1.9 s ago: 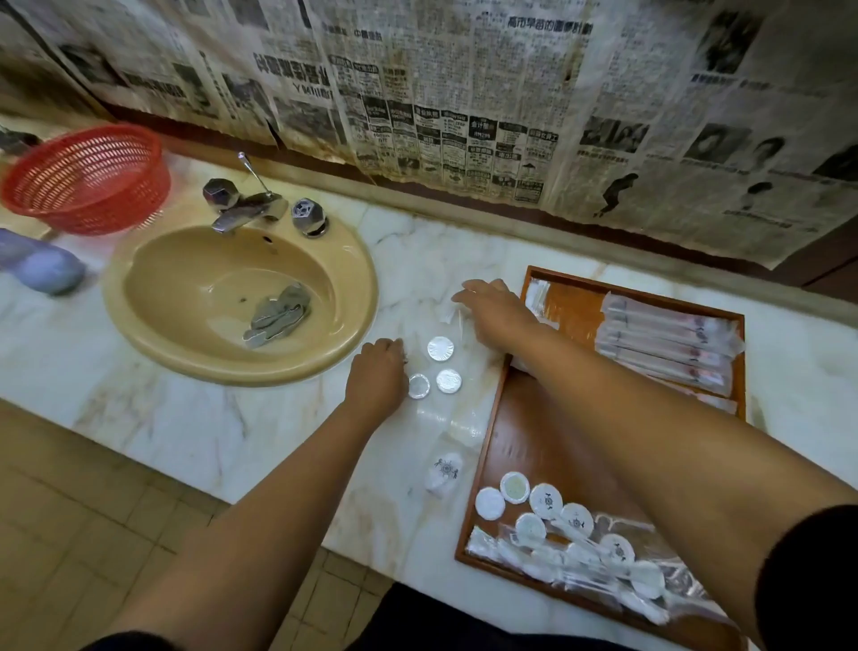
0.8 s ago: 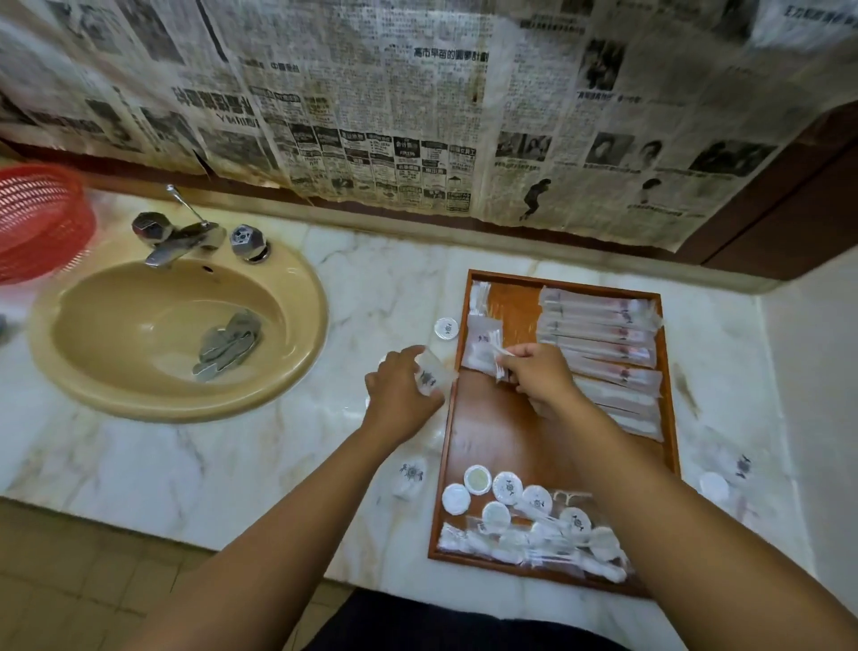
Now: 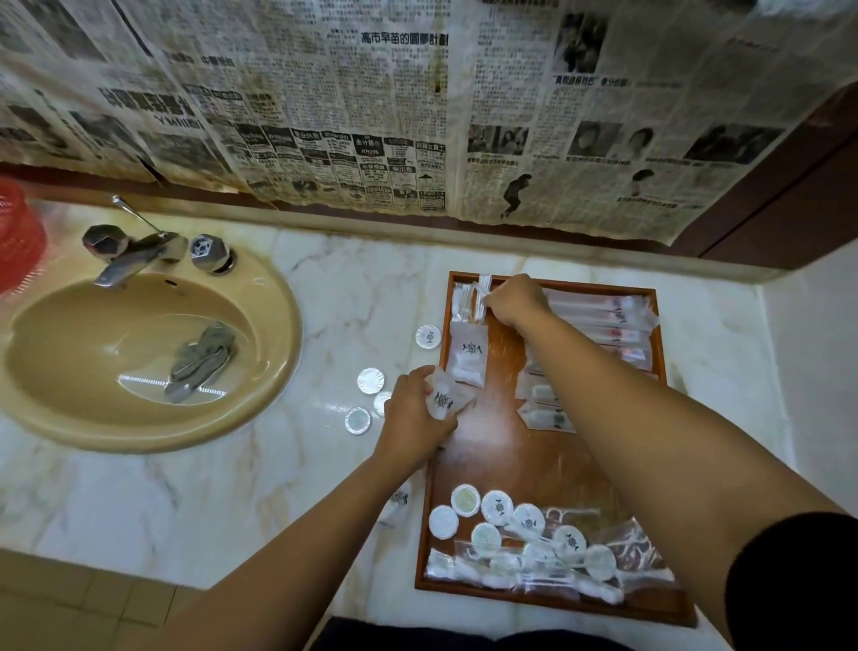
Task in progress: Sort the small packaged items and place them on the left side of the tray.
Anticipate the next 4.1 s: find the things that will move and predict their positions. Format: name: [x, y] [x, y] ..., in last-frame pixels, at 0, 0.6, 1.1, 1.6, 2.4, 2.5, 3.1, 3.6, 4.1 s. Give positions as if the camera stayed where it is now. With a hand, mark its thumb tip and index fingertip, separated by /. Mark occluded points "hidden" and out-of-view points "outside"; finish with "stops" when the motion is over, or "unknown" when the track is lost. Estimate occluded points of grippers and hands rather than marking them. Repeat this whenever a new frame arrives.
frosted sachet with logo: [448, 397] [442, 396] [437, 381] [436, 382] [466, 352] stops
wrapped floss pick: hidden hidden hidden hidden hidden hidden [507, 370] [458, 422] [461, 420]
left hand: [472, 406]/[437, 368] [468, 405]/[430, 366] [451, 399]/[420, 355] [449, 397]/[417, 356] [441, 359]/[450, 332] [445, 360]/[452, 336] [462, 372]/[465, 347] [432, 454]/[432, 423] [374, 419]/[370, 394]
right hand: [487, 297]/[495, 308] [498, 300]/[496, 308] [486, 309]/[488, 302] [470, 369]/[465, 359] [484, 331]/[479, 327] [483, 337]/[482, 318] [521, 382]/[519, 364] [474, 425]/[470, 421] [437, 378]/[437, 359]

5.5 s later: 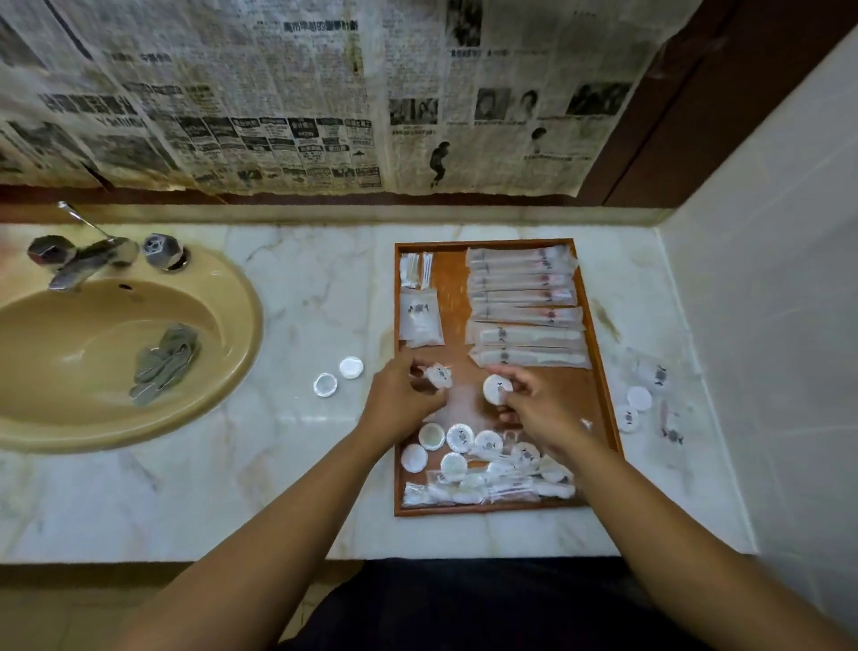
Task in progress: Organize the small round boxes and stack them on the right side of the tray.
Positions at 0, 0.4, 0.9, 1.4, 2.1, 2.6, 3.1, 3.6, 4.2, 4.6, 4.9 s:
round white box with logo: [497, 389] [572, 398] [589, 384] [582, 385] [585, 385] [585, 385] [585, 385] [585, 385] [585, 385] hidden hidden
round white box with logo: [438, 377] [513, 392] [544, 375] [545, 367] hidden hidden hidden [538, 376] [511, 368] [492, 369] [502, 369]
round white box with logo: [627, 419] [627, 419] [627, 419] [627, 419] [627, 419] [627, 419] [636, 418] [537, 371] [510, 364] [492, 365] [502, 366]
small round white box: [639, 399] [639, 399] [639, 399] [639, 399] [639, 399] [639, 399] [646, 403] [608, 382] [562, 376] [546, 386] [549, 388]
left hand: [446, 395]/[435, 368] [516, 410]/[501, 395] [551, 391]/[532, 380] [552, 382]/[532, 372] [593, 403]/[574, 393] [624, 405]/[604, 394] [631, 428]/[618, 411] [550, 382]/[528, 368] [521, 377]/[502, 355] [502, 378]/[485, 356] [513, 377]/[494, 357]
right hand: [503, 398]/[487, 369] [576, 400]/[578, 388] [597, 379]/[591, 369] [594, 382]/[593, 381] [663, 417]/[661, 416] [663, 417]/[645, 388] [645, 414]/[644, 386] [626, 387]/[615, 378] [572, 374]/[574, 363] [546, 380]/[535, 378] [567, 369]/[557, 361]

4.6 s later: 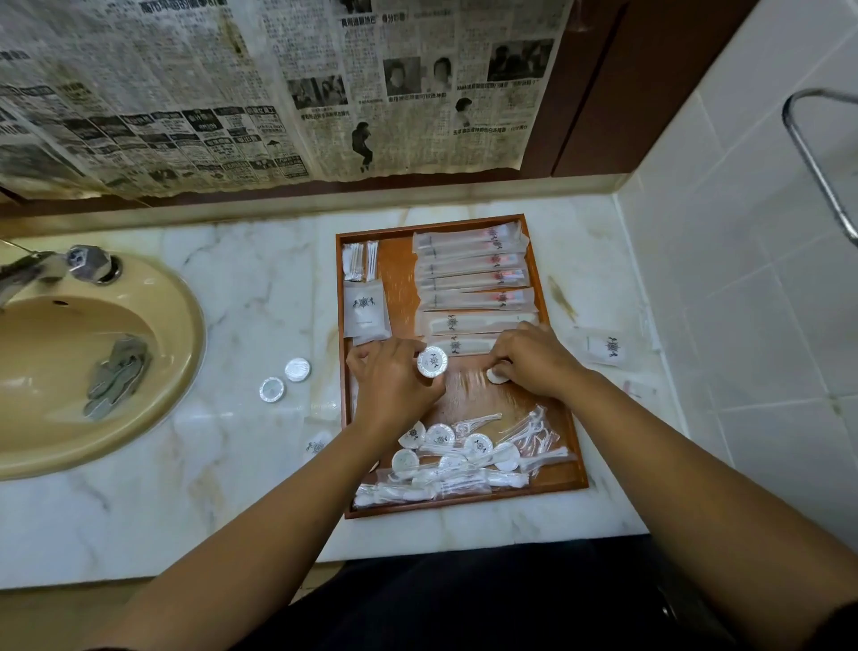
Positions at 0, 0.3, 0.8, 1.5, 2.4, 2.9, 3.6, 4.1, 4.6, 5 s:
round white box with logo: [432, 364] [442, 363] [531, 373] [533, 372] hidden hidden hidden hidden hidden hidden
small round white box: [298, 369] [298, 369] [298, 369] [298, 369] [298, 369] [292, 372] [310, 364] [478, 365] [553, 383] [557, 381]
small round white box: [272, 389] [272, 389] [272, 389] [272, 389] [272, 389] [271, 389] [267, 389] [418, 366] [496, 378] [505, 371]
round white box with logo: [432, 360] [442, 359] [532, 369] stops
left hand: [442, 372]/[424, 350] [453, 371]/[434, 350] [541, 378]/[510, 369] [545, 380]/[511, 366] [428, 338]/[415, 337] [279, 404]/[266, 397] [275, 397]/[259, 385] [426, 379]/[415, 354] [499, 387]/[489, 376] [504, 379]/[494, 371]
right hand: [493, 368]/[483, 366] [513, 355]/[504, 348] [570, 395]/[566, 382] [564, 402]/[570, 383] [504, 370]/[509, 353] [310, 377]/[291, 354] [305, 381]/[303, 351] [491, 366]/[482, 364] [557, 386]/[553, 377] [564, 383]/[567, 375]

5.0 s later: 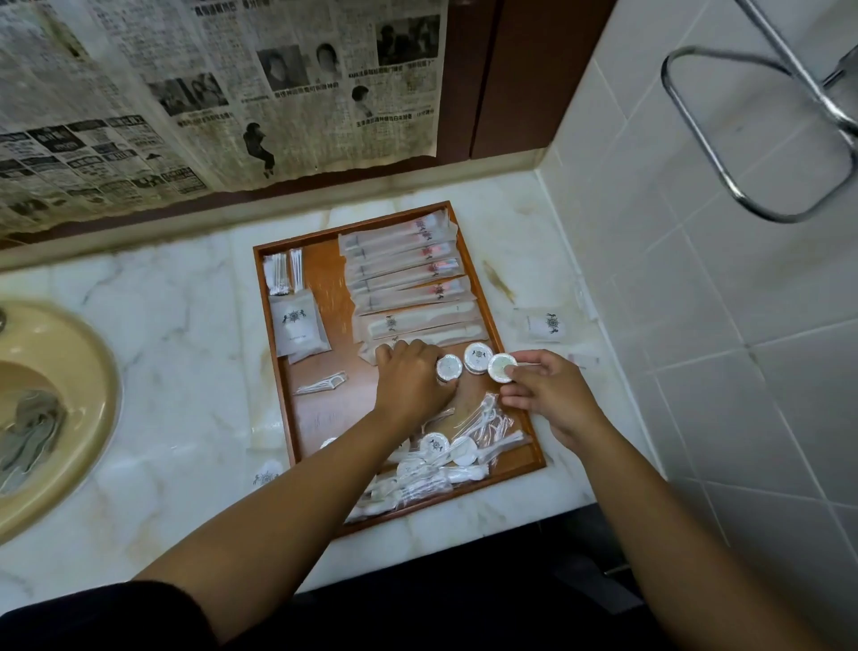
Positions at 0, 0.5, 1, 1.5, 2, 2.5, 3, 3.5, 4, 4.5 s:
small round white box: [501, 368] [463, 361] [447, 371] stops
round white box with logo: [365, 446] [365, 446] [365, 446] [365, 446] [360, 452] [413, 371] [425, 349] [467, 354] [479, 354] [482, 354]
round white box with logo: [394, 445] [394, 445] [394, 445] [392, 445] [396, 448] [478, 360] [478, 357] [487, 359] hidden hidden
left hand: [450, 374]/[441, 367] [397, 380]/[392, 373] [369, 399]/[369, 386] [361, 449]/[371, 418] [357, 444]/[360, 434] [409, 371]/[403, 363] [422, 349]/[415, 342] [463, 349]/[457, 347] [473, 346]/[469, 344] [480, 344]/[473, 350]
right hand: [507, 369]/[510, 360] [472, 358]/[470, 352] [454, 360]/[453, 354] [403, 436]/[377, 426] [401, 448]/[395, 437] [490, 364]/[491, 361] [487, 355]/[491, 356] [475, 380]/[477, 336] [506, 381]/[508, 356] [509, 381]/[512, 355]

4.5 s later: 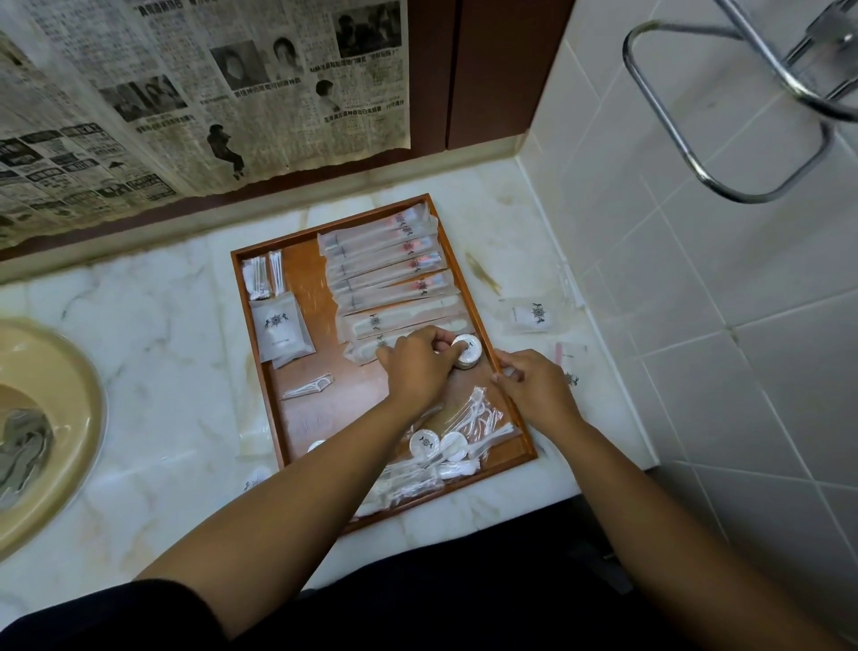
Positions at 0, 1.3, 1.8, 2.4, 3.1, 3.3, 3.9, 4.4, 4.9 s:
round white box with logo: [424, 444] [414, 444] [413, 396] [399, 377] [379, 374] [378, 375] [375, 375] [380, 370] [464, 354]
small round white box: [453, 446] [461, 431] [473, 407] [457, 369] [436, 360] [431, 369] [429, 375] [433, 363] [433, 363]
left hand: [464, 339]/[457, 345] [405, 444]/[417, 435] [405, 397]/[407, 389] [390, 375]/[393, 370] [369, 369]/[375, 364] [367, 369]/[373, 364] [365, 370]/[370, 365] [371, 367]/[374, 361] [433, 348]/[435, 350]
right hand: [495, 374]/[498, 348] [482, 434]/[461, 430] [477, 410]/[480, 384] [460, 371]/[456, 354] [450, 354]/[436, 349] [435, 361]/[426, 357] [436, 391]/[413, 372] [425, 384]/[409, 345] [461, 373]/[465, 336]

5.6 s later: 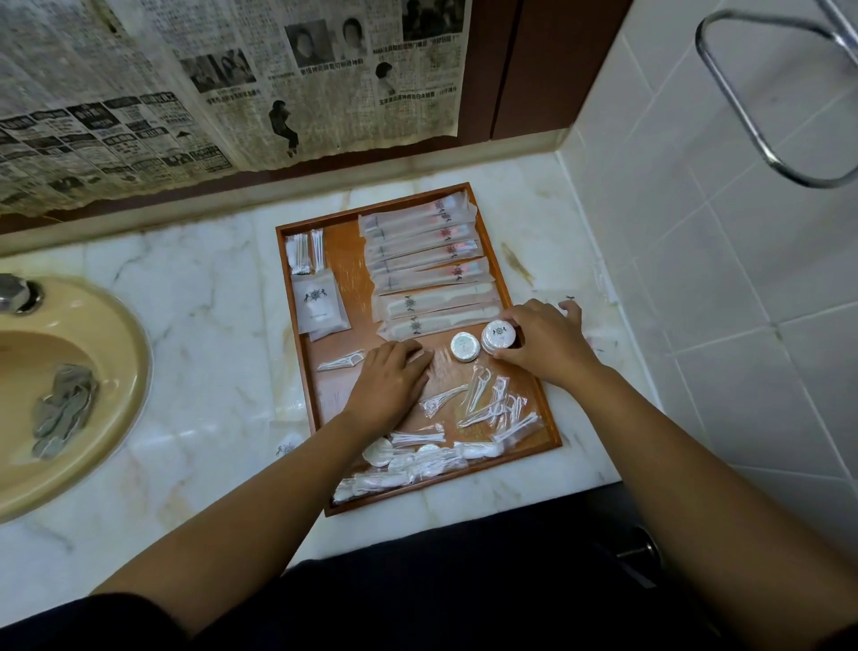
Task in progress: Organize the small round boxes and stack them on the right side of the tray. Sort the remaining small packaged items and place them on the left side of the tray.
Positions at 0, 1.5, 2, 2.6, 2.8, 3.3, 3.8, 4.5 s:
wrapped floss pick: [476, 391] [370, 364] [363, 376] [348, 393] [347, 391] [333, 390] [321, 394] [321, 394]
wrapped floss pick: [442, 399] [310, 389] [289, 379] [288, 375] [289, 376] [294, 369] [317, 372] [326, 366]
left hand: [423, 372]/[424, 350] [319, 388]/[312, 386] [298, 385]/[289, 385] [297, 385]/[289, 385] [297, 385]/[289, 386] [301, 381]/[299, 381] [313, 365]/[323, 365] [312, 378]/[311, 375]
right hand: [491, 352]/[501, 320] [372, 369]/[373, 357] [352, 361]/[354, 362] [370, 383]/[360, 384] [378, 375]/[357, 371] [354, 381]/[353, 373] [331, 383]/[338, 379] [348, 362]/[349, 358]

